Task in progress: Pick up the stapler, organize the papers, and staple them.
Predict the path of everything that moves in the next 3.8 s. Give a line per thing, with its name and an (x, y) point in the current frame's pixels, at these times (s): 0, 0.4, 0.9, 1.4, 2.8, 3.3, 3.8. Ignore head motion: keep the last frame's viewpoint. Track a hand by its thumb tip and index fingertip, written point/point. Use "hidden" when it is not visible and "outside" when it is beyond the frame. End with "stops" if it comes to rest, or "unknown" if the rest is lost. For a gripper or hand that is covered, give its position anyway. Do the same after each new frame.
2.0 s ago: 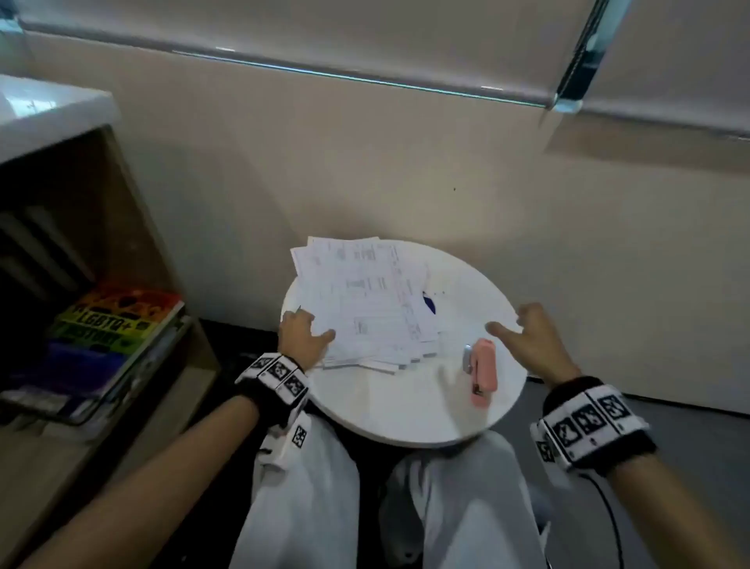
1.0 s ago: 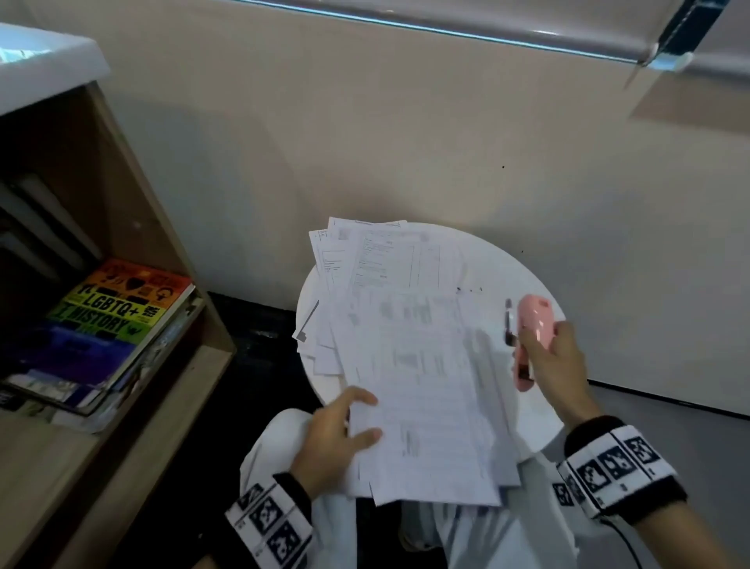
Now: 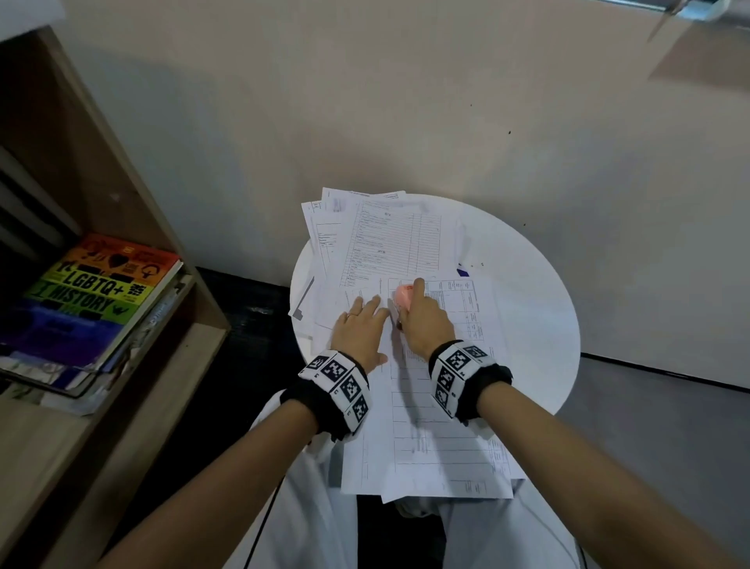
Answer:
pink stapler: (405, 304) (405, 298) (447, 293) (465, 304) (480, 295) (522, 353) outside
set of printed forms with boxed tables: (431, 389) (431, 390) (429, 388) (434, 394) (434, 389) (438, 387) (448, 400)
left hand: (385, 356)/(385, 306) (385, 357)/(389, 310) (400, 354)/(387, 306) (438, 361)/(442, 308) (430, 351)/(377, 288) (457, 355)/(454, 316) (711, 535)/(719, 539)
right hand: (403, 305)/(414, 287) (404, 300)/(417, 281) (439, 290)/(457, 279) (463, 307)/(476, 294) (472, 295)/(489, 287) (511, 350)/(519, 353) outside

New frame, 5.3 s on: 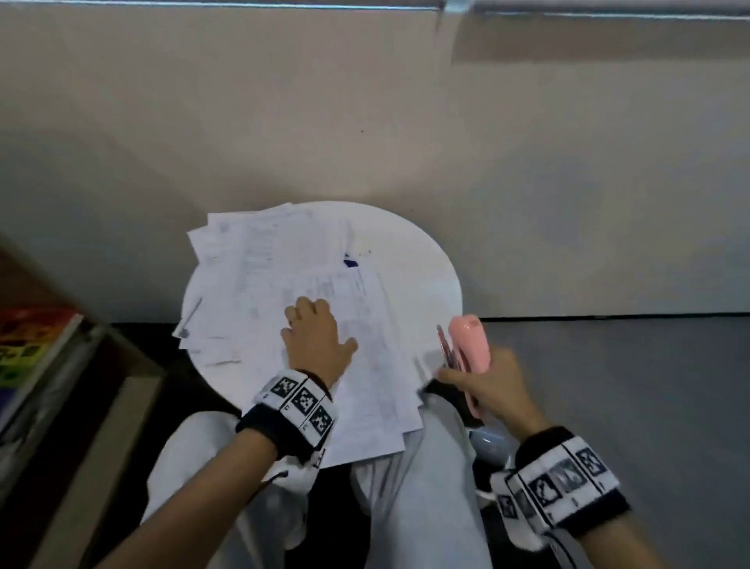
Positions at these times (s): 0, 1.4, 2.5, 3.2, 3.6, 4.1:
pink stapler: (469, 355) (412, 297) (394, 301) (398, 234) (414, 214) (424, 218)
set of printed forms with boxed tables: (342, 361) (331, 354) (300, 332) (299, 250) (311, 234) (331, 217)
left hand: (354, 336)/(325, 309) (230, 353)/(237, 343) (268, 297)/(263, 279) (267, 236)/(194, 184) (268, 204)/(243, 171) (268, 177)/(256, 158)
right hand: (439, 377)/(464, 377) (380, 319)/(393, 313) (370, 323)/(377, 315) (352, 265)/(387, 228) (370, 247)/(377, 229) (381, 249)/(396, 223)

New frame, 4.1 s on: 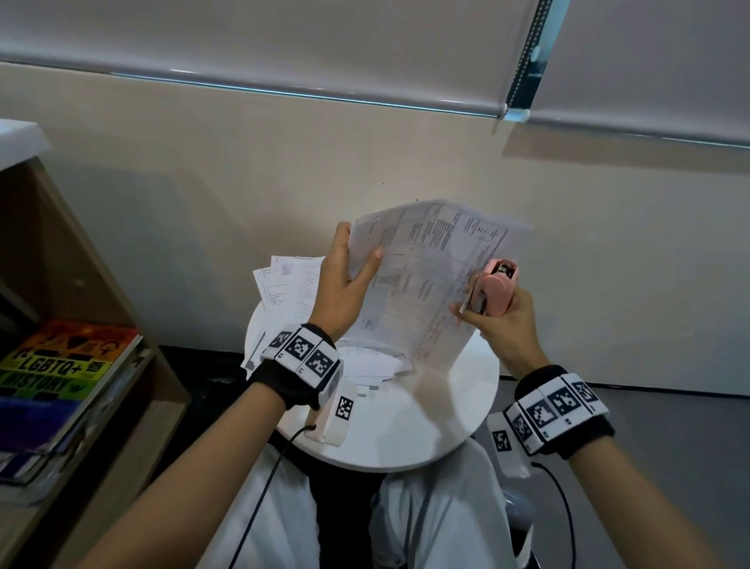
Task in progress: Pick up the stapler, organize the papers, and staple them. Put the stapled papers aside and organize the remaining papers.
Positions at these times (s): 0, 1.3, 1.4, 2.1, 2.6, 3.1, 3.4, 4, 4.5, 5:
pink stapler: (493, 290) (392, 184) (387, 184) (476, 200) (510, 351) (492, 340) (474, 341) (389, 364) (437, 349) (415, 376)
set of printed forms with boxed tables: (424, 284) (370, 286) (367, 288) (385, 286) (408, 326) (410, 311) (422, 318) stops
set of printed sheets with lined lists: (307, 287) (307, 287) (307, 287) (307, 287) (307, 287) (307, 287) (321, 295) (298, 325) (321, 319) (368, 412)
left hand: (379, 248)/(374, 233) (366, 265)/(365, 250) (371, 264)/(370, 251) (353, 254)/(335, 235) (360, 318)/(344, 300) (321, 350)/(277, 335) (291, 338)/(280, 345) (252, 346)/(256, 334) (284, 355)/(281, 337) (342, 421)/(321, 404)
right hand: (453, 312)/(466, 291) (378, 139)/(384, 150) (372, 141)/(376, 155) (465, 166)/(512, 141) (492, 336)/(494, 346) (474, 330)/(478, 340) (455, 336)/(464, 337) (375, 380)/(380, 371) (420, 327)/(419, 334) (398, 376)/(402, 367)

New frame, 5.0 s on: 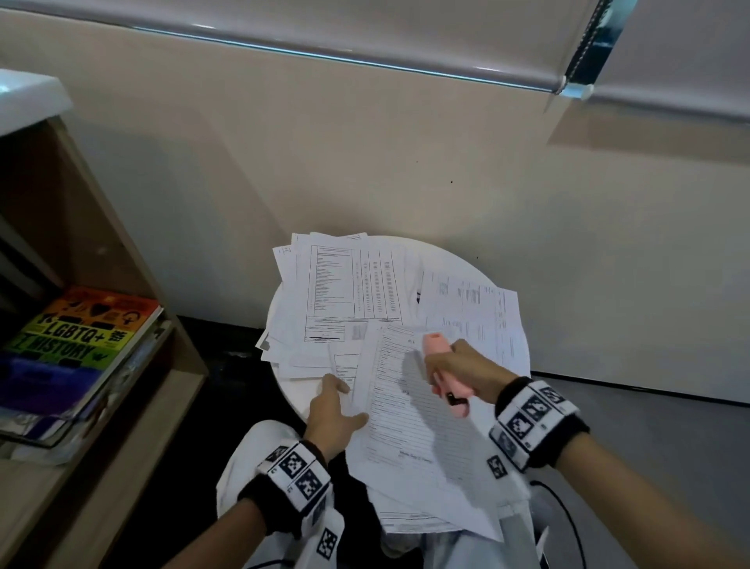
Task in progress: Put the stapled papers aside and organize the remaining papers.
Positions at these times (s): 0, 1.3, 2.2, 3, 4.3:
pink stapler: (444, 371) (409, 360) (399, 346) (458, 360) (447, 340)
set of printed sheets with lined lists: (422, 428) (417, 436) (408, 434) (429, 435) (427, 434)
left hand: (365, 412)/(344, 392) (376, 404)/(387, 349) (376, 406)/(386, 360) (427, 407)/(433, 359) (428, 409)/(433, 366)
right hand: (427, 371)/(430, 360) (401, 365)/(415, 355) (396, 357)/(410, 342) (452, 365)/(466, 361) (442, 343)/(458, 340)

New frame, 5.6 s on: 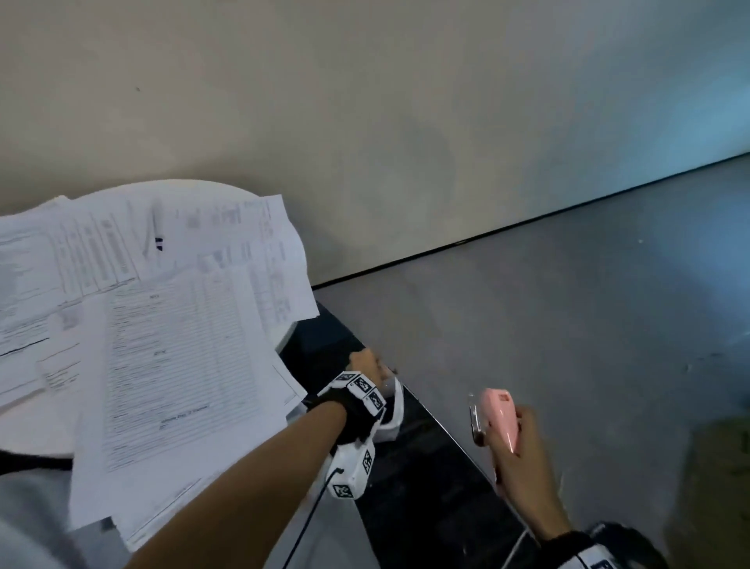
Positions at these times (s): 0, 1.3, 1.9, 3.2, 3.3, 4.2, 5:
pink stapler: (498, 425) (235, 309) (245, 287) (184, 230) (135, 217) (126, 237) (127, 234)
set of printed sheets with lined lists: (176, 381) (199, 380) (208, 366) (110, 275) (60, 227) (76, 268) (64, 284)
left hand: (379, 370)/(387, 376) (128, 372)/(55, 362) (145, 402)/(69, 381) outside outside outside outside
right hand: (480, 426)/(494, 418) (221, 340)/(231, 331) (230, 317)/(240, 306) (145, 270)/(159, 242) (96, 257)/(93, 210) (99, 288)/(97, 239) (99, 289)/(86, 247)

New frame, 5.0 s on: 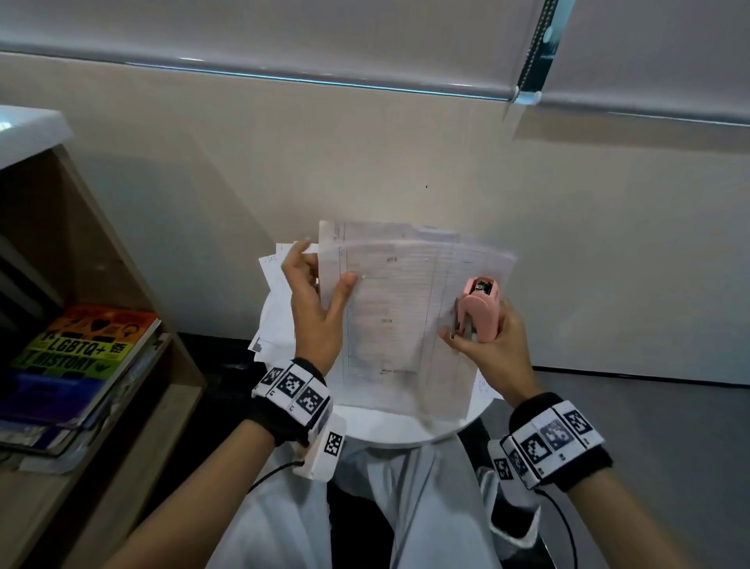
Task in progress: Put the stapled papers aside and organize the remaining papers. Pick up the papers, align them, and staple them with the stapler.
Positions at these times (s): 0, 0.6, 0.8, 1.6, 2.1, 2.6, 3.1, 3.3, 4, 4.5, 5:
pink stapler: (479, 310) (489, 286) (467, 310) (526, 167) (392, 217) (424, 207) (488, 322) (504, 328) (469, 317) (447, 367) (446, 377)
set of printed sheets with lined lists: (404, 319) (412, 302) (409, 304) (409, 313) (417, 300) (395, 307) (426, 319) (460, 339) (447, 322) stops
set of printed sheets with a column table: (285, 293) (285, 293) (285, 293) (285, 293) (285, 293) (285, 293) (285, 293) (285, 293) (285, 293) (319, 274) (293, 324)
left hand: (355, 271)/(315, 240) (348, 257)/(352, 250) (354, 281)/(350, 280) (358, 276)/(357, 280) (360, 272)/(361, 277) (357, 265)/(355, 271) (366, 255)/(359, 253) (339, 314)/(310, 300) (310, 332)/(275, 314) (310, 338)/(268, 321) (276, 383)/(262, 382)
right hand: (439, 335)/(457, 311) (438, 300)/(470, 263) (427, 328)/(458, 280) (460, 147)/(480, 147) (371, 180)/(370, 205) (403, 165)/(408, 165) (468, 302)/(466, 308) (487, 311)/(489, 321) (449, 312)/(462, 326) (426, 359)/(442, 376) (424, 380)/(440, 384)

